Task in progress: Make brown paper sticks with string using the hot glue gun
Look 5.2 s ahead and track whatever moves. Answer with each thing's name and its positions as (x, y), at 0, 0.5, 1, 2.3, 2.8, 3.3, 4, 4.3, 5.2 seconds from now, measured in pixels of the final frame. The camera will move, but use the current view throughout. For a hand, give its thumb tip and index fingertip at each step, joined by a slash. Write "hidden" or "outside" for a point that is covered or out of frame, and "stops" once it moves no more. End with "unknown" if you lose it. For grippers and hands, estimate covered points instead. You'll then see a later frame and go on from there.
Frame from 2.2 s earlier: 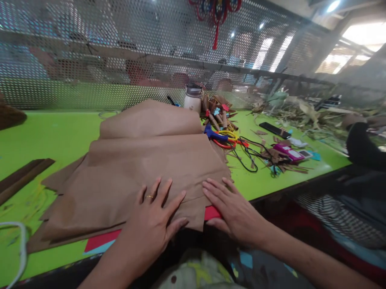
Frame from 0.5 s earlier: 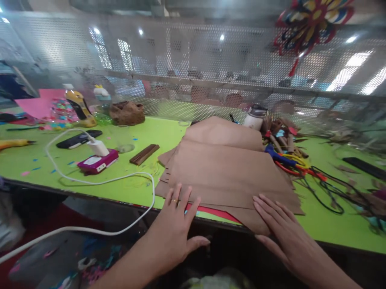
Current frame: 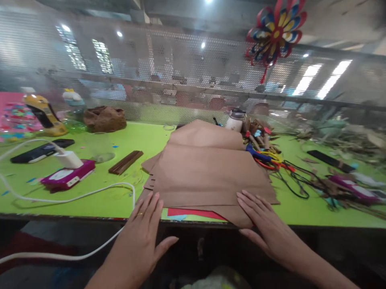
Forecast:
red-handled scissors: (270, 166) (270, 166) (270, 166) (271, 161) (275, 157) (303, 140) (280, 163) (281, 165) (317, 195)
rectangular brown paper piece: (208, 174) (210, 170) (206, 172) (199, 168) (198, 171) (197, 172) (201, 170) stops
left hand: (176, 240)/(165, 203) (226, 187)/(218, 180) (240, 182)/(239, 170) (239, 180)/(236, 169) (239, 180)/(235, 169) (239, 181)/(236, 169) (240, 180)/(236, 168) (240, 180)/(235, 167) (240, 181)/(238, 170)
right hand: (244, 230)/(237, 200) (242, 226)/(237, 198) (268, 227)/(257, 203) (283, 160)/(284, 157) (287, 156)/(289, 154) (308, 144)/(315, 153) (293, 163)/(284, 162) (294, 166)/(286, 166) (324, 192)/(310, 192)

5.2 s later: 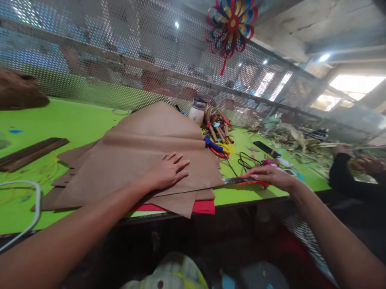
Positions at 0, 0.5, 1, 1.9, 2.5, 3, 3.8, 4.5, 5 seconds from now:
red-handled scissors: (246, 180) (238, 180) (240, 186) (239, 186) (233, 188) (226, 189) (219, 193) (205, 195) (200, 196)
right hand: (252, 177)/(244, 178) (239, 184)/(236, 179) (245, 192)/(236, 179) (243, 193)/(234, 183) (235, 194)/(227, 184) (229, 195)/(222, 186) (229, 199)/(231, 197) (212, 201)/(211, 197) (209, 202)/(214, 200)

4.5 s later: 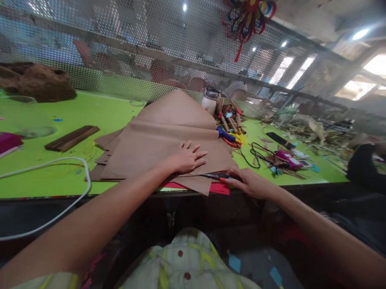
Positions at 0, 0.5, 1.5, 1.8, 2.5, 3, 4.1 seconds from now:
red-handled scissors: (219, 177) (215, 177) (210, 178) (210, 178) (201, 180) (193, 184) (180, 187)
rectangular brown paper piece: (168, 149) (168, 151) (172, 148) (175, 146) (175, 149) (174, 148) (178, 151)
left hand: (206, 162)/(207, 154) (206, 162)/(207, 153) (189, 153)/(191, 154) (189, 158)/(192, 157) (189, 157)/(192, 154) (189, 157)/(192, 153) (174, 161)/(179, 156)
right hand: (227, 181)/(225, 179) (224, 182)/(227, 182) (216, 185)/(214, 180) (216, 186)/(212, 176) (209, 186)/(205, 179) (201, 192)/(196, 184) (188, 192)/(187, 186)

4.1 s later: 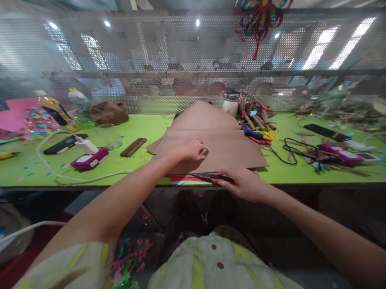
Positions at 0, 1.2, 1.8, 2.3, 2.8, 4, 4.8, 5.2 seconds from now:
red-handled scissors: (212, 178) (202, 176) (198, 176) (192, 177) (185, 179) (177, 192) (238, 150) (259, 136)
left hand: (204, 158)/(208, 154) (189, 164)/(197, 158) (191, 160)/(195, 156) (191, 161)/(195, 155) (192, 160)/(195, 154) (191, 164)/(194, 154) (200, 152)/(195, 150) (198, 149)/(195, 142)
right hand: (220, 182)/(218, 178) (207, 179)/(208, 177) (205, 181)/(206, 176) (199, 179)/(199, 175) (190, 181)/(192, 177) (181, 197)/(183, 190) unknown

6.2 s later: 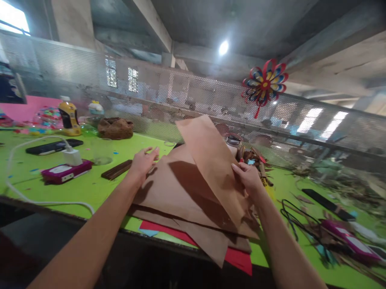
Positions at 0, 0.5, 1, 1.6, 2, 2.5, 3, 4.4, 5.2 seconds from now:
rectangular brown paper piece: (214, 167) (205, 167) (204, 175) (206, 156) (204, 154) (201, 153) (205, 155) (209, 162) (205, 165)
left hand: (161, 149)/(159, 151) (196, 158)/(202, 159) (194, 163)/(203, 166) (189, 155)/(197, 156) (194, 155)/(185, 143) (193, 158)/(195, 155) (199, 158)/(201, 159) (199, 163)/(201, 167) (197, 164)/(198, 168)
right hand: (231, 166)/(231, 171) (225, 167)/(222, 167) (218, 183)/(213, 172) (219, 172)/(216, 176) (217, 169)/(217, 178) (216, 169)/(216, 180) (222, 167)/(220, 171) (226, 165)/(224, 163) (214, 178)/(213, 174)

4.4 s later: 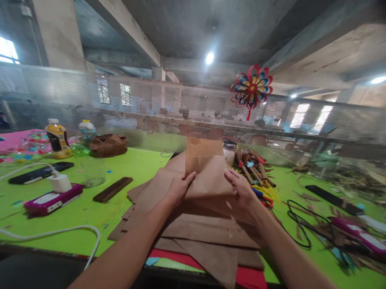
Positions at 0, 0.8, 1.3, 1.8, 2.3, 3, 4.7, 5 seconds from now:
rectangular brown paper piece: (207, 171) (204, 174) (203, 186) (204, 192) (204, 194) (205, 198) (209, 199) (213, 202)
left hand: (197, 174)/(200, 177) (195, 175)/(198, 179) (191, 180)/(186, 169) (211, 226)/(207, 225) (210, 232)/(206, 232) (207, 235)/(203, 233) (197, 182)/(191, 181) (198, 183)/(195, 180)
right hand: (225, 172)/(223, 170) (215, 187)/(214, 183) (214, 194)/(216, 191) (213, 203)/(217, 204) (223, 200)/(223, 185) (224, 244)/(220, 223) (219, 185)/(224, 188) (226, 185)/(227, 182)

